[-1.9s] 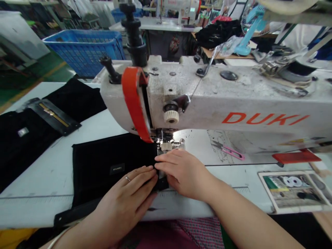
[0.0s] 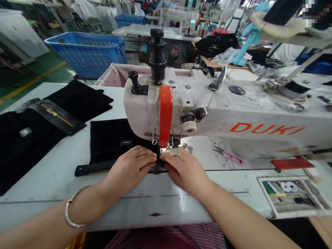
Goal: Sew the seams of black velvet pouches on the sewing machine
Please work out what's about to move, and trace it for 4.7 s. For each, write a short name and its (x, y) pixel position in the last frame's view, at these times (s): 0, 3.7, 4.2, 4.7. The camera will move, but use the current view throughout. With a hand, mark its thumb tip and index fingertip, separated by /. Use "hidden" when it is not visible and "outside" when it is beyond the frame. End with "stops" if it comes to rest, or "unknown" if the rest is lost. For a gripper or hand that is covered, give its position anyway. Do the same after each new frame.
black velvet zipper pouch: (46, 124) (46, 124) (38, 127) (26, 135)
left hand: (156, 162)/(159, 160) (27, 171)/(39, 149) (40, 165)/(42, 155) outside

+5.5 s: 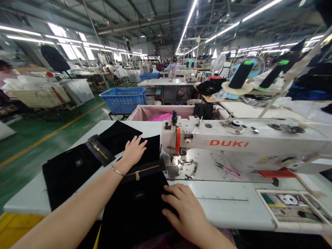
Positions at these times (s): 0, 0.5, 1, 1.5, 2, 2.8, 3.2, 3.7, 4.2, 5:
black velvet zipper pouch: (138, 188) (138, 189) (139, 193) (151, 205) (151, 210) (151, 212) (115, 224) (141, 172) (145, 172) (146, 173)
left hand: (143, 147)/(147, 139) (131, 152)/(136, 143) (154, 174)/(154, 169) (150, 187)/(151, 180) (144, 193)/(148, 185) (145, 192)/(149, 186) (143, 187)/(142, 188) (170, 152)/(168, 148) (168, 168)/(173, 163) (168, 168)/(173, 164)
right hand: (166, 211)/(161, 199) (166, 209)/(161, 199) (166, 205)/(163, 195) (166, 193)/(163, 192) (166, 199)/(169, 203) (169, 202)/(173, 205) (153, 230)/(141, 236) (172, 172)/(170, 174) (175, 178)/(171, 180) (175, 181)/(172, 183)

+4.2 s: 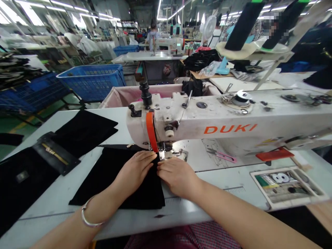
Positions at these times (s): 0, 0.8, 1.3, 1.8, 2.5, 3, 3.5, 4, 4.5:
black velvet zipper pouch: (120, 177) (122, 177) (121, 175) (120, 180) (122, 174) (122, 176) (121, 176) (123, 164) (125, 163)
left hand: (152, 164)/(158, 157) (152, 164)/(159, 158) (148, 193)/(156, 179) (56, 187)/(74, 163) (146, 197)/(157, 190) (142, 194)/(150, 190) (149, 195)/(166, 184) (151, 182)/(164, 174) (151, 197)/(162, 192)
right hand: (161, 176)/(158, 178) (161, 178)/(158, 182) (156, 197)/(154, 198) (154, 207)/(151, 203) (168, 167)/(171, 167) (162, 208)/(160, 202) (163, 212)/(163, 215) (162, 196)/(162, 199) (166, 201)/(162, 200)

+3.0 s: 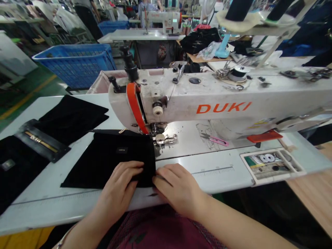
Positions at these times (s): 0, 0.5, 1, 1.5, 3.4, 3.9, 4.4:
black velvet zipper pouch: (114, 160) (113, 161) (114, 149) (116, 148) (103, 119) (124, 172) (124, 190)
left hand: (135, 176)/(143, 172) (143, 178)/(159, 167) (144, 166)/(157, 158) (145, 178)/(155, 174) (128, 131)/(139, 132) (132, 201)/(143, 189) (144, 157)/(152, 149)
right hand: (155, 188)/(153, 183) (156, 191)/(156, 193) (155, 178)/(156, 180) (159, 181)/(156, 181) (166, 148)/(164, 147) (161, 156)/(152, 153) (158, 164)/(151, 162)

